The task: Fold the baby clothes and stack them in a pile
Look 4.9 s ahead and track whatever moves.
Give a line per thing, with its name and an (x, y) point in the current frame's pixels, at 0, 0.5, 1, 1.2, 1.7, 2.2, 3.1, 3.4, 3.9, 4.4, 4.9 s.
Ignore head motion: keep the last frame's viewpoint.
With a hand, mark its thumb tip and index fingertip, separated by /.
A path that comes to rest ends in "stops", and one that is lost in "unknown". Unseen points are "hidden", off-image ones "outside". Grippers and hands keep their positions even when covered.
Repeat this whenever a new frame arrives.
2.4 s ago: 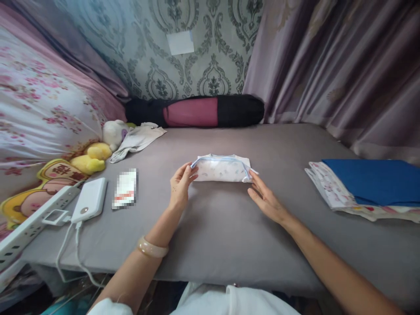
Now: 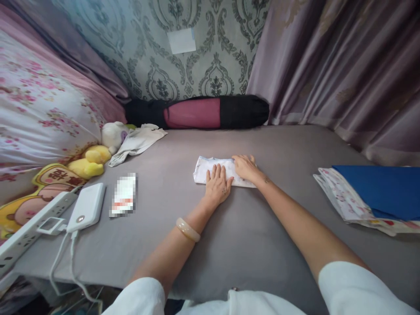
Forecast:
left hand: (232, 178)/(226, 166) (233, 179)/(227, 166) (226, 174)/(225, 166) (224, 172)/(225, 163) (223, 170)/(221, 163) (211, 169)/(206, 162) (225, 170)/(225, 160) (225, 171)/(224, 164) unknown
right hand: (236, 161)/(231, 160) (227, 163)/(223, 154) (230, 167)/(224, 162) (228, 173)/(226, 165) (230, 172)/(230, 163) (241, 169)/(246, 161) (227, 172)/(225, 161) (227, 174)/(225, 164) (229, 173)/(228, 163) (230, 173)/(231, 162) (232, 173)/(233, 162)

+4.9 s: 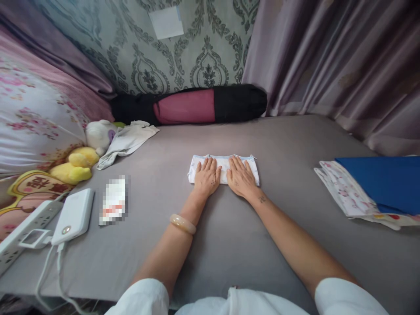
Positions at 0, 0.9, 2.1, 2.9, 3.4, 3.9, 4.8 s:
left hand: (219, 167)/(215, 159) (213, 167)/(208, 159) (203, 166)/(197, 158) (210, 167)/(204, 159) (215, 166)/(210, 158) (216, 164)/(215, 159) (173, 153)/(186, 157)
right hand: (229, 170)/(229, 158) (232, 170)/(235, 159) (245, 166)/(252, 157) (237, 168)/(242, 158) (232, 169)/(236, 157) (228, 168)/(232, 158) (208, 169)/(212, 159)

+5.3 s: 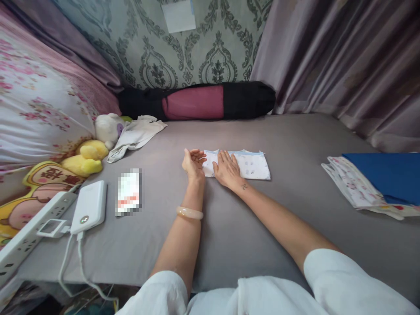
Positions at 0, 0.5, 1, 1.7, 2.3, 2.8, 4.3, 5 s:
white patterned baby garment with blue trim: (235, 164) (235, 165) (236, 165) (237, 164) (236, 165) (234, 165) (234, 165) (237, 152)
left hand: (185, 146)/(197, 152) (183, 147)/(195, 152) (183, 146)/(197, 153) (218, 159)/(219, 152) (226, 165)/(229, 158) (227, 165)/(229, 161) (215, 155)/(215, 153) (212, 142)/(213, 140)
right hand: (215, 162)/(220, 153) (209, 161)/(213, 152) (203, 163)/(205, 154) (222, 162)/(222, 154) (229, 161)/(230, 153) (235, 161)/(237, 153) (253, 155)/(251, 154) (264, 144)/(258, 141)

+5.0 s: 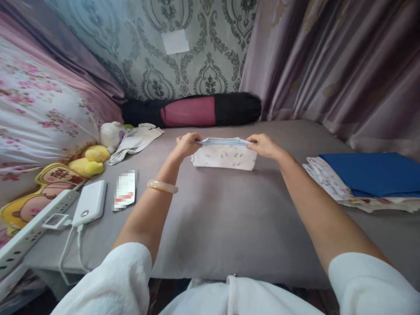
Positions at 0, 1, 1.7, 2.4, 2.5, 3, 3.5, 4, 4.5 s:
white patterned baby garment with blue trim: (224, 154) (226, 169) stops
left hand: (200, 145)/(202, 143) (196, 180)/(205, 176) (221, 167)/(223, 158) (223, 169)/(223, 161) (223, 167)/(222, 160) (224, 168)/(220, 161) (222, 168)/(215, 161) (217, 167)/(211, 161) (210, 166)/(204, 159)
right hand: (248, 146)/(243, 144) (256, 178)/(248, 177) (229, 168)/(225, 158) (227, 170)/(225, 160) (228, 169)/(227, 159) (229, 169)/(229, 160) (232, 169)/(233, 160) (237, 168)/(240, 160) (243, 166)/(248, 158)

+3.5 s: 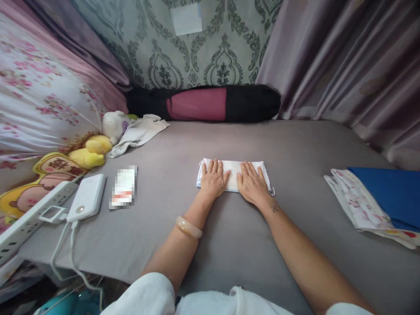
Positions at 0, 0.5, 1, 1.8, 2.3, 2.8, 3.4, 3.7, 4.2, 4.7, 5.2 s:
left hand: (229, 172)/(222, 162) (223, 170)/(217, 162) (216, 168)/(209, 160) (189, 153)/(195, 156) (184, 162)/(184, 161) (185, 160)/(185, 159) (185, 160)/(185, 159) (186, 160)/(185, 158) (185, 159)/(185, 158) (185, 158)/(185, 158) (181, 156)/(182, 157)
right hand: (239, 175)/(242, 164) (245, 173)/(249, 164) (252, 171)/(258, 162) (250, 172)/(255, 163) (238, 173)/(243, 163) (227, 171)/(232, 161) (221, 172)/(224, 162) (216, 174)/(221, 163) (207, 172)/(214, 161) (205, 171)/(212, 161) (200, 173)/(203, 161)

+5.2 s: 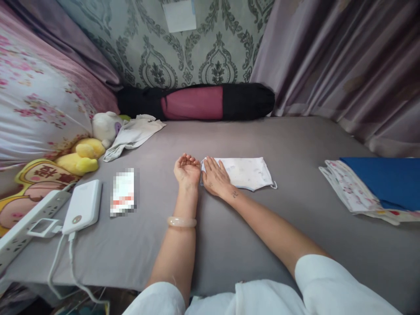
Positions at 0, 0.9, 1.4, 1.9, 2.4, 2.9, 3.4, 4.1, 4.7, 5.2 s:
white patterned baby garment with blue trim: (236, 173) (237, 173) (235, 173) (234, 173) (234, 173) (234, 173) (235, 173) (240, 174) (319, 169) outside
left hand: (184, 156)/(185, 156) (208, 157)/(211, 157) (223, 167)/(226, 165) (228, 169)/(231, 167) (230, 171)/(229, 164) (203, 168)/(201, 167) (208, 167)/(206, 172) (222, 164)/(215, 168) (298, 154)/(287, 157) (388, 163)/(378, 168)
right hand: (204, 172)/(205, 160) (222, 169)/(225, 159) (230, 169)/(232, 158) (233, 169)/(236, 159) (237, 169)/(241, 160) (273, 167)/(268, 170) (264, 168)/(265, 172) (268, 172)/(268, 174) (370, 172)/(363, 173) outside

